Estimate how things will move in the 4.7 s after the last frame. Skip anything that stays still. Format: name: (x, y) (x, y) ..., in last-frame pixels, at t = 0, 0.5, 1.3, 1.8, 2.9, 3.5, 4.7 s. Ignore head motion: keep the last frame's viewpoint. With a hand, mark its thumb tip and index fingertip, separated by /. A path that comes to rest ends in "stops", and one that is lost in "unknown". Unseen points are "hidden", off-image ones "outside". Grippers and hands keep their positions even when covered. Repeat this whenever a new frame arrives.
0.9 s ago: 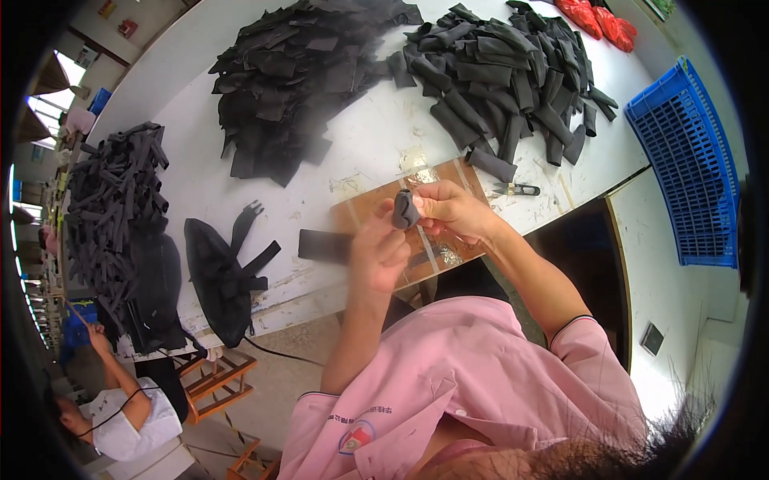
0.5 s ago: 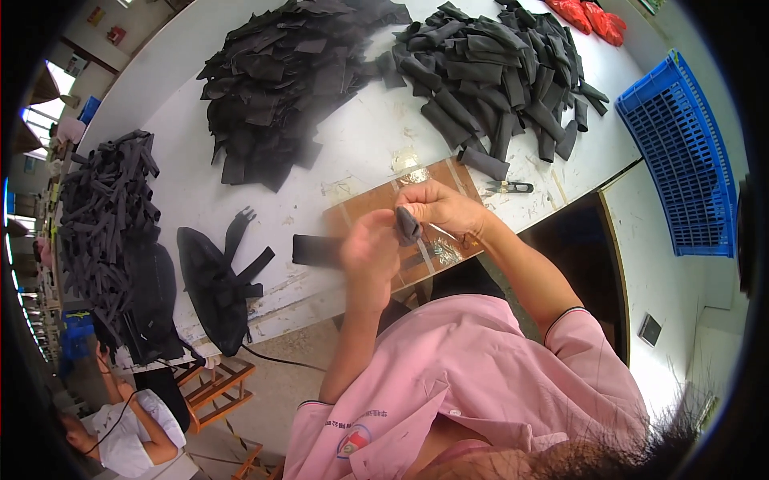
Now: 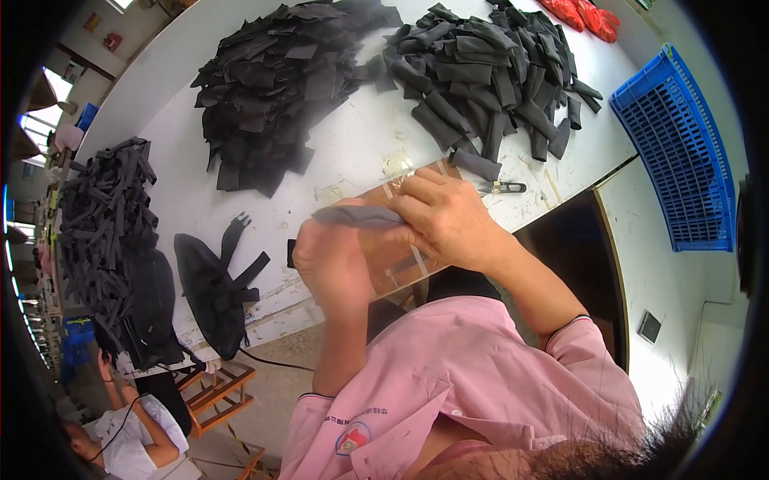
black fabric sleeve: (358, 216) (400, 218) (382, 222) hidden hidden hidden hidden
black fabric sleeve: (292, 253) (292, 253) (292, 253) (320, 248) (381, 256) (379, 264) (386, 294)
thin brown stick: (420, 213) (409, 194) (402, 207) (397, 216) (393, 219) stops
left hand: (357, 223)/(359, 215) (412, 221)/(407, 216) (352, 223)/(361, 211) (297, 247)/(289, 248) (375, 273)/(371, 270) (377, 264)/(371, 259) (385, 295)/(384, 253)
right hand: (392, 230)/(404, 204) (397, 232)/(397, 231) (386, 239)/(408, 234) (420, 209)/(420, 221) (381, 284)/(386, 265) (392, 264)/(387, 255) (396, 262)/(397, 269)

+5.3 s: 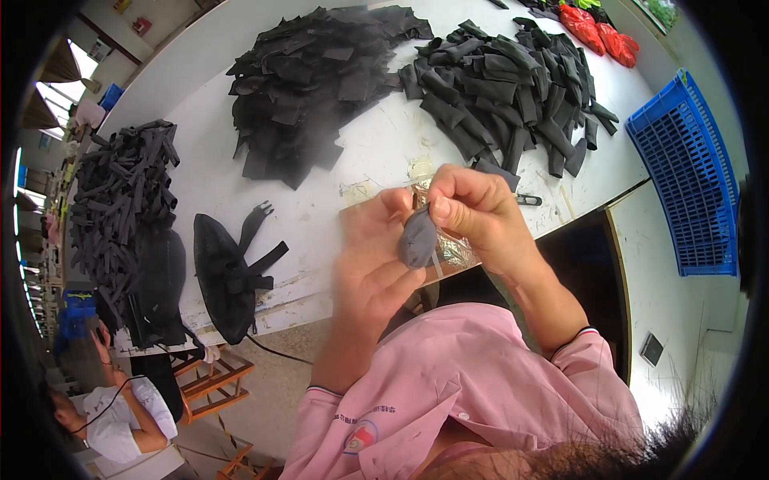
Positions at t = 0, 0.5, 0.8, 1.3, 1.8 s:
black fabric sleeve: (417, 239) (429, 218) (411, 217) (399, 208) (427, 204)
thin brown stick: (416, 198) (422, 192) (424, 190) (428, 187) hidden
left hand: (388, 212)/(390, 189) (407, 210)/(410, 187) (397, 220)/(394, 204) (377, 211)/(383, 201) (429, 210)/(427, 202)
right hand: (431, 200)/(433, 213) (419, 193)/(424, 208) (414, 208)/(416, 222) (412, 237)/(422, 213) (416, 227)/(423, 223)

